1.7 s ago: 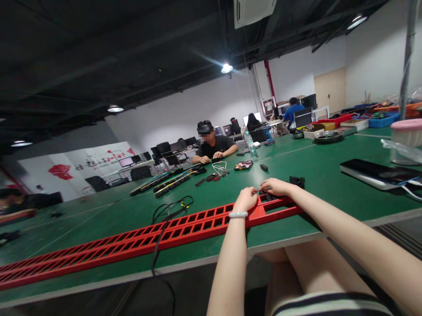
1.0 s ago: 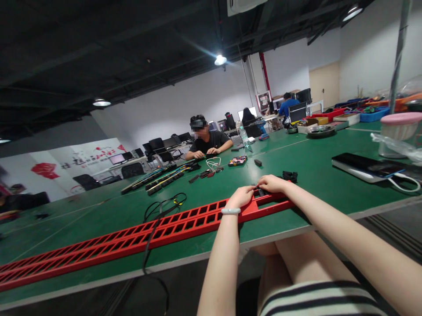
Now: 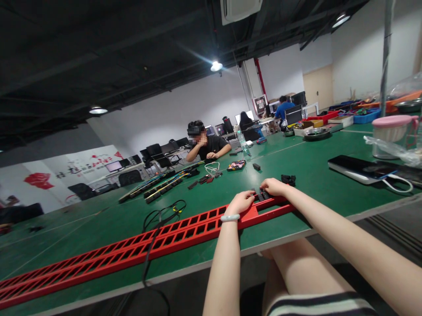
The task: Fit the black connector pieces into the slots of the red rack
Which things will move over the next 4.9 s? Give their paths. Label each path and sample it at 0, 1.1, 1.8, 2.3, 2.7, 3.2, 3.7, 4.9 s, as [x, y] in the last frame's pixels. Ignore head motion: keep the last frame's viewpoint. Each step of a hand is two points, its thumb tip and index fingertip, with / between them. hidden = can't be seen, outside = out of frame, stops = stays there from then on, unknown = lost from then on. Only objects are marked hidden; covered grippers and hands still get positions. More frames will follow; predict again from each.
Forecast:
right hand: [265, 189]/[261, 191] [265, 189]/[260, 190] [267, 190]/[258, 190] [265, 190]/[257, 191] [258, 188]/[262, 193] [263, 184]/[261, 183] [279, 191]/[272, 184] [274, 198]/[269, 191]

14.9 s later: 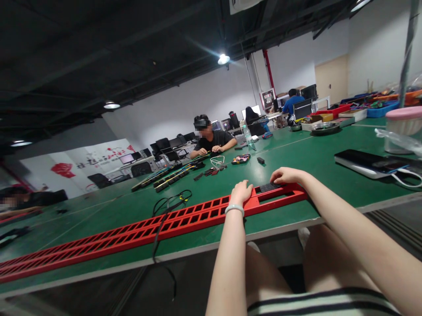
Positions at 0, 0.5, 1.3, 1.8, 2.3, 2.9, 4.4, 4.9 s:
left hand: [253, 186]/[250, 183] [253, 187]/[252, 189] [259, 190]/[257, 190] [259, 189]/[256, 187] [261, 188]/[260, 193] [262, 189]/[261, 192] [259, 190]/[262, 186] [259, 190]/[262, 186]
right hand: [276, 184]/[272, 183] [279, 184]/[272, 182] [278, 183]/[275, 183] [271, 176]/[276, 176] [271, 180]/[277, 180] [271, 180]/[277, 180] [275, 169]/[279, 175] [276, 173]/[280, 177]

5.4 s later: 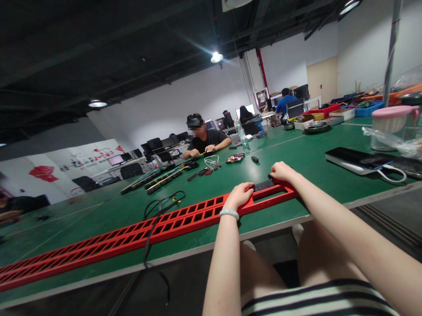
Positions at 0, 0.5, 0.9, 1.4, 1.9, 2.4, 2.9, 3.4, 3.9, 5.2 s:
black connector piece: [270, 176] [264, 165] [261, 170] [257, 179] [255, 189] [258, 196] stops
right hand: [270, 175]/[273, 176] [265, 166]/[263, 160] [263, 173]/[261, 166] [261, 177]/[255, 176] [264, 193]/[258, 191] [266, 202]/[257, 196] [265, 205]/[258, 194] [264, 204]/[259, 194] [263, 204]/[257, 194] [266, 170]/[269, 174]

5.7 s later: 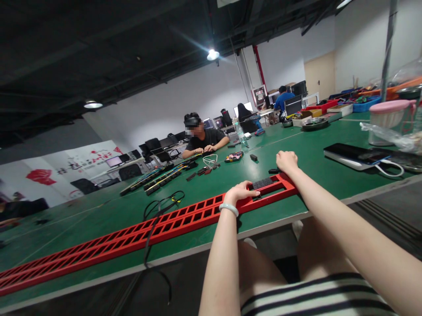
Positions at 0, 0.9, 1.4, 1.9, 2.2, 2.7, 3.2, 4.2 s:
black connector piece: [273, 171] [273, 171] [273, 171] [270, 172] [266, 167] [264, 167] [259, 182] [258, 184]
right hand: [276, 156]/[278, 158] [270, 169]/[273, 171] [270, 172]/[275, 172] [276, 167]/[274, 166] [265, 168]/[261, 163] [264, 170]/[259, 164] [256, 179]/[258, 179] [262, 190]/[257, 186]

